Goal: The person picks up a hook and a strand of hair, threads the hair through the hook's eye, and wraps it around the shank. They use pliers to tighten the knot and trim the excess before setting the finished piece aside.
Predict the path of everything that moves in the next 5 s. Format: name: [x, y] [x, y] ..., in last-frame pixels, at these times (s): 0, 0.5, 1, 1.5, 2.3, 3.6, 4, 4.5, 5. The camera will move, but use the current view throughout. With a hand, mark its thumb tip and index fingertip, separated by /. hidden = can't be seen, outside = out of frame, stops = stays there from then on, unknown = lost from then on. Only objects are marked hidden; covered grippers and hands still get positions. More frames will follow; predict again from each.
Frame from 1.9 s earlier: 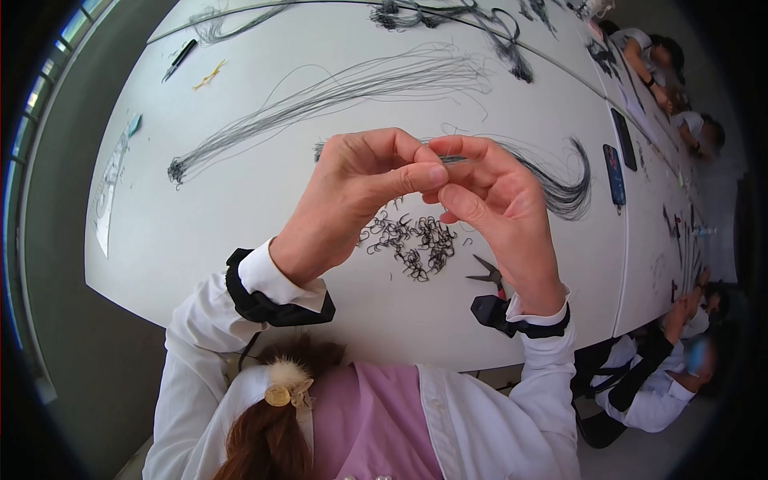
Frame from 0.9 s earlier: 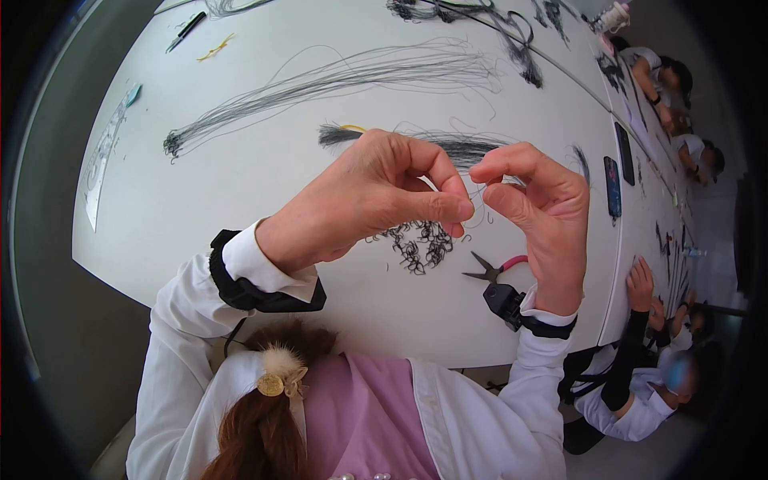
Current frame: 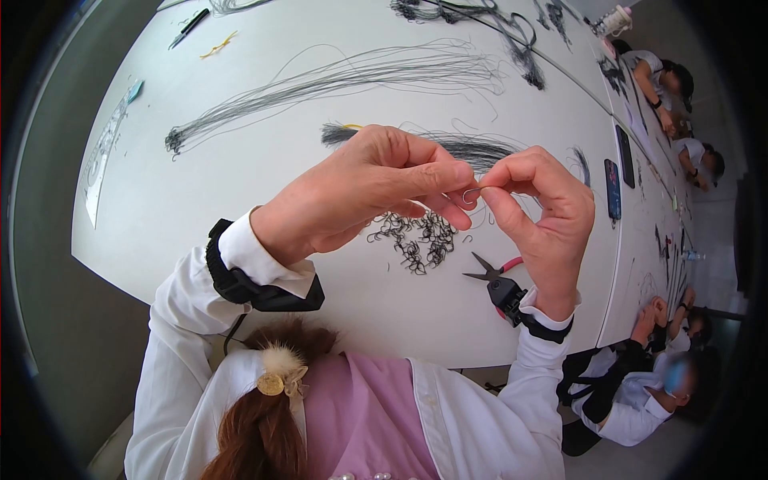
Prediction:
single thin dark strand: [482, 210] [481, 213] [480, 206] [497, 197] [513, 188] [508, 181] [495, 202] [482, 200] [469, 197]
left hand: [468, 178]/[462, 192] [467, 202]/[456, 206] [467, 210]/[458, 210] [461, 158]/[452, 166] [426, 168]/[409, 171] [440, 202]/[436, 202] [437, 208]/[438, 203] [434, 204]/[435, 200] [438, 197]/[439, 192]
right hand: [488, 190]/[492, 180] [481, 193]/[486, 185] [488, 194]/[491, 187] [497, 177]/[476, 143] [614, 152]/[606, 133] [567, 191]/[558, 111] [535, 173]/[515, 128] [482, 176]/[481, 168] [487, 208]/[488, 186]

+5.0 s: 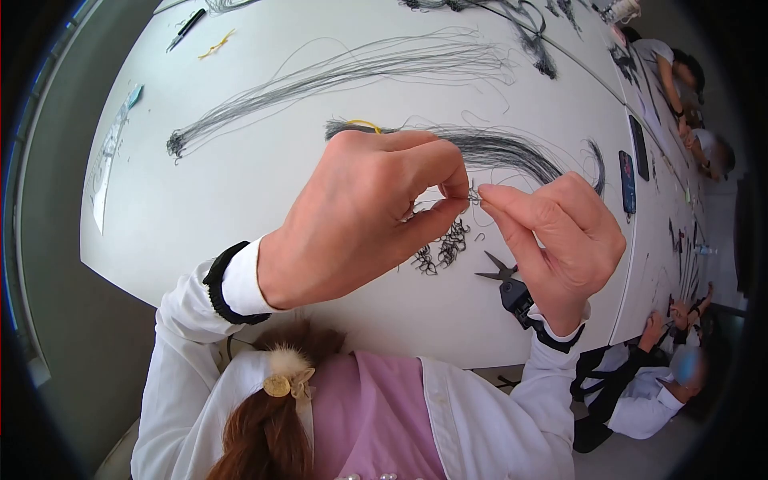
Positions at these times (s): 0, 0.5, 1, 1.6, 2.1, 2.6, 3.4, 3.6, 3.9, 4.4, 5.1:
small metal fishing hook: [472, 198] [470, 202] [470, 204] [477, 201] [479, 201] [475, 194] [475, 186] [477, 192] [482, 209] [469, 172] hidden
single thin dark strand: [479, 200] [474, 202] [472, 203] [479, 197] [481, 198] [461, 193] [485, 187] [486, 192] [502, 207] [466, 189] [492, 203]
left hand: [445, 201]/[445, 196] [445, 204]/[449, 196] [440, 203]/[445, 199] [452, 209]/[456, 202] [445, 209]/[450, 198] [449, 204]/[457, 192] [440, 189]/[442, 188] [441, 190]/[447, 191] [449, 202]/[455, 204] [430, 176]/[438, 175] [446, 225]/[458, 224]
right hand: [498, 211]/[499, 189] [501, 223]/[497, 191] [481, 212]/[486, 195] [478, 208]/[488, 205] [481, 206]/[492, 208] [481, 191]/[490, 197] [509, 187]/[500, 185] [511, 191]/[505, 191] [527, 204]/[523, 195] [463, 209]/[462, 196] [510, 185]/[512, 178]

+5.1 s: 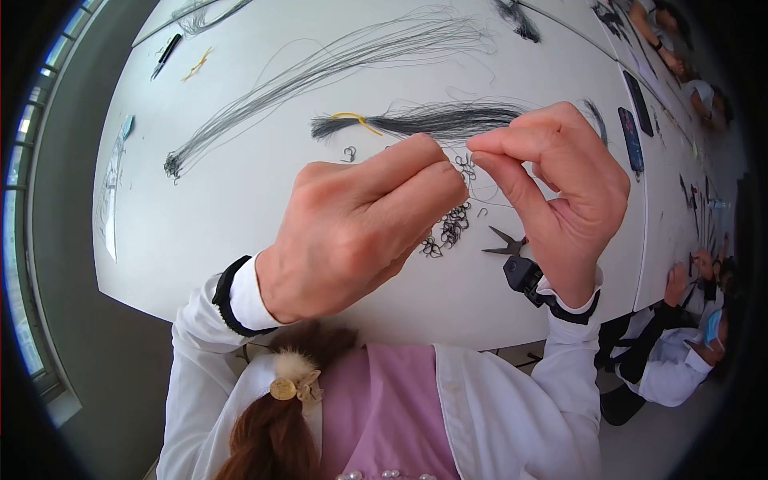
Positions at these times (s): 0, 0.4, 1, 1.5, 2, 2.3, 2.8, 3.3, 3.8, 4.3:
small metal fishing hook: hidden hidden [450, 175] [455, 174] [451, 174] [440, 153] [446, 165] [456, 204] [457, 213] [462, 226]
single thin dark strand: [470, 172] [465, 174] [457, 177] [458, 170] [455, 171] [452, 155] [465, 168] [473, 189] [471, 215] [472, 213]
left hand: [427, 203]/[436, 199] [435, 191]/[441, 188] [413, 181]/[422, 178] [423, 180]/[428, 176] [422, 184]/[416, 184] [409, 167]/[402, 164] [415, 183]/[403, 179] [421, 208]/[417, 205] [418, 214]/[418, 213] [422, 226]/[423, 225]
right hand: [488, 150]/[486, 142] [449, 184]/[451, 174] [466, 194]/[467, 167] [467, 178]/[471, 168] [465, 177]/[469, 166] [459, 197]/[464, 168] [435, 183]/[442, 170] [491, 173]/[495, 167] [488, 213]/[492, 200] [479, 201]/[488, 186]

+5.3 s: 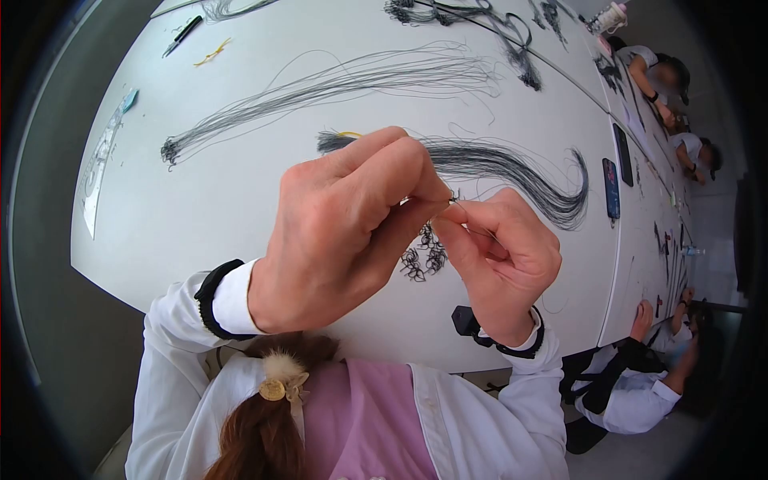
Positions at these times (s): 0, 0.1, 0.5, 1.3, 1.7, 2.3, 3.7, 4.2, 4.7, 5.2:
small metal fishing hook: [452, 200] [452, 200] [456, 207] [463, 219] [467, 212] [468, 204] [437, 167] [445, 175] [466, 214] [470, 226]
single thin dark strand: [470, 226] [461, 211] [447, 206] [465, 206] [471, 224] [473, 218] [445, 175] [442, 204] [477, 213] [483, 235]
left hand: [421, 201]/[419, 202] [421, 200]/[419, 200] [418, 203]/[424, 196] [430, 220]/[432, 217] [435, 213]/[439, 209] [433, 206]/[438, 205] [423, 177]/[415, 177] [417, 185]/[411, 187] [432, 209]/[436, 214] [440, 225]/[442, 220]
right hand: [433, 225]/[444, 210] [434, 226]/[445, 212] [465, 228]/[460, 207] [475, 202]/[489, 191] [457, 210]/[460, 201] [473, 199]/[469, 192] [445, 190]/[430, 169] [438, 231]/[433, 217] [486, 213]/[509, 206] [491, 180]/[499, 172]

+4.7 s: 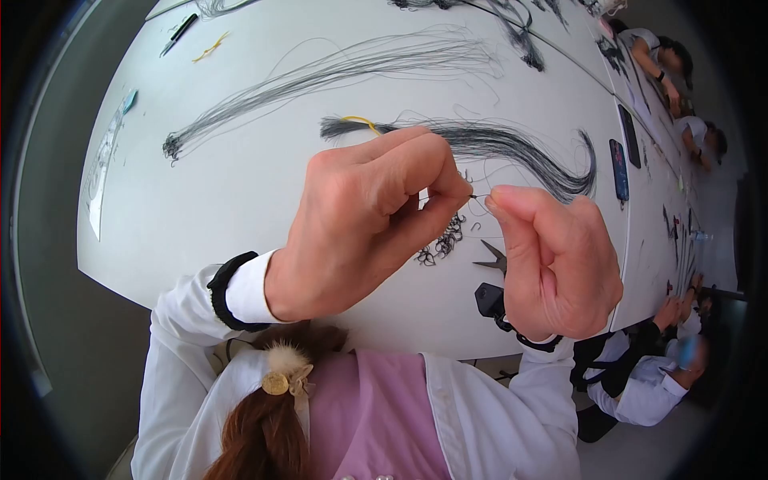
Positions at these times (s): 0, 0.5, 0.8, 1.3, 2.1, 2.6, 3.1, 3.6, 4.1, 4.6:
small metal fishing hook: [472, 197] [477, 209] [464, 180] [457, 180] [467, 194] [446, 160] [458, 197] [464, 196] [459, 176] [462, 176]
single thin dark strand: [482, 196] [491, 218] [477, 201] [457, 196] [469, 185] [452, 172] [463, 191] [461, 183] stops
left hand: [436, 193]/[440, 198] [445, 209]/[447, 204] [428, 184]/[432, 182] [421, 178]/[425, 181] [436, 200]/[432, 196] [412, 171]/[411, 167] [424, 198]/[421, 200] [433, 203]/[425, 201] [423, 188]/[422, 185] [427, 191]/[424, 189]
right hand: [492, 195]/[516, 186] [496, 162]/[504, 153] [457, 189]/[463, 177] [460, 215]/[469, 209] [475, 179]/[479, 165] [457, 200]/[452, 180] [479, 208]/[483, 176] [466, 188]/[472, 176] [450, 195]/[455, 180] [468, 175]/[471, 176]

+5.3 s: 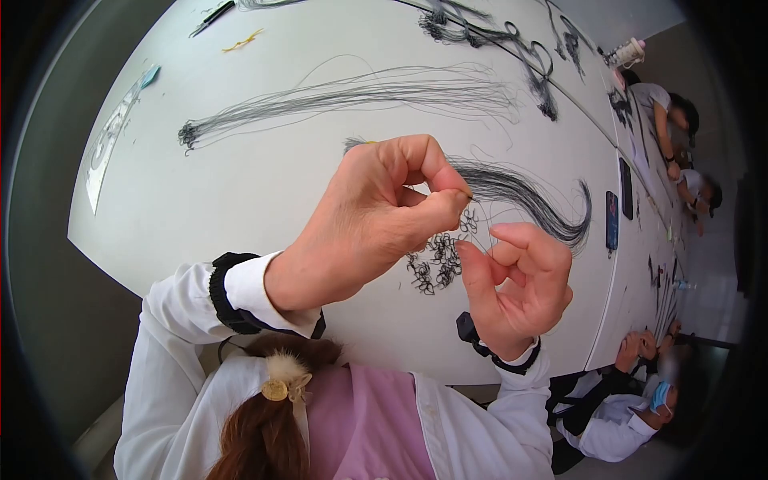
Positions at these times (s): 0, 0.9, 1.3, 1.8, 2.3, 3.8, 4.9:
small metal fishing hook: [472, 199] [487, 230] [483, 216] [485, 232] [492, 248] [492, 247] [485, 224]
single thin dark strand: [484, 217] [499, 237] [495, 229] [495, 245] [499, 243] [497, 248] [495, 238]
left hand: [468, 200]/[450, 205] [455, 234]/[453, 232] [474, 217]/[459, 219] [460, 236]/[453, 235] [464, 251]/[455, 251] [462, 248]/[456, 248] [449, 226]/[444, 228]
right hand: [458, 243]/[500, 222] [513, 240]/[521, 232] [496, 263]/[499, 237] [492, 260]/[503, 256] [498, 233]/[516, 221] [498, 233]/[516, 229] [484, 257]/[489, 239]

